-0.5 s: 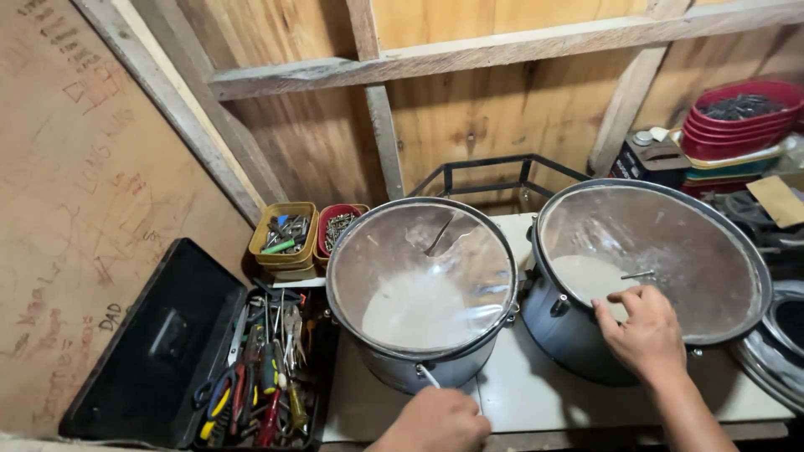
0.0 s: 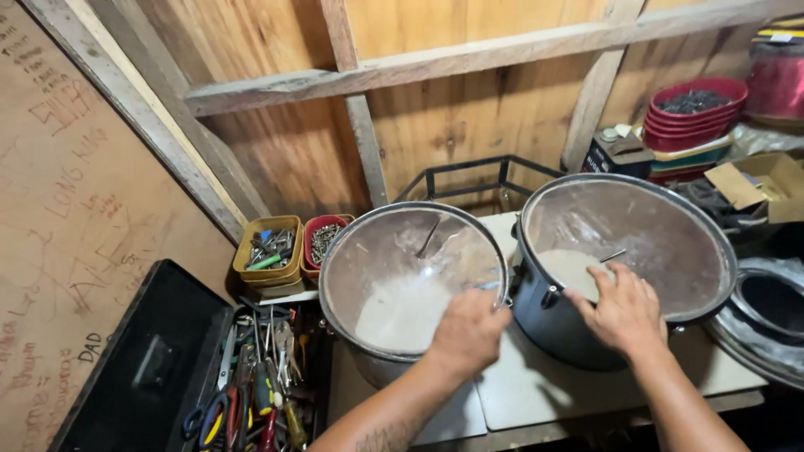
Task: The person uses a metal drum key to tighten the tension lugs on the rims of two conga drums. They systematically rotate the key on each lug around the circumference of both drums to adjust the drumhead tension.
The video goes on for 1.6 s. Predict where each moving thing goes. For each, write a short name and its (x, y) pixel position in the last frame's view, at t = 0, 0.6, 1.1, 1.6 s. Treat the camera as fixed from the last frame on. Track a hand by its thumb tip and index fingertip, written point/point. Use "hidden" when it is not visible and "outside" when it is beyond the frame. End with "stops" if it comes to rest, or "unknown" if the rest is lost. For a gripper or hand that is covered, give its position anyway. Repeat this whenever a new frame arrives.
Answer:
long metal drum key: (416, 358) (399, 339) (394, 383) hidden
left hand: (491, 327)/(496, 321) (384, 292)/(375, 290) (345, 438)/(322, 402) unknown

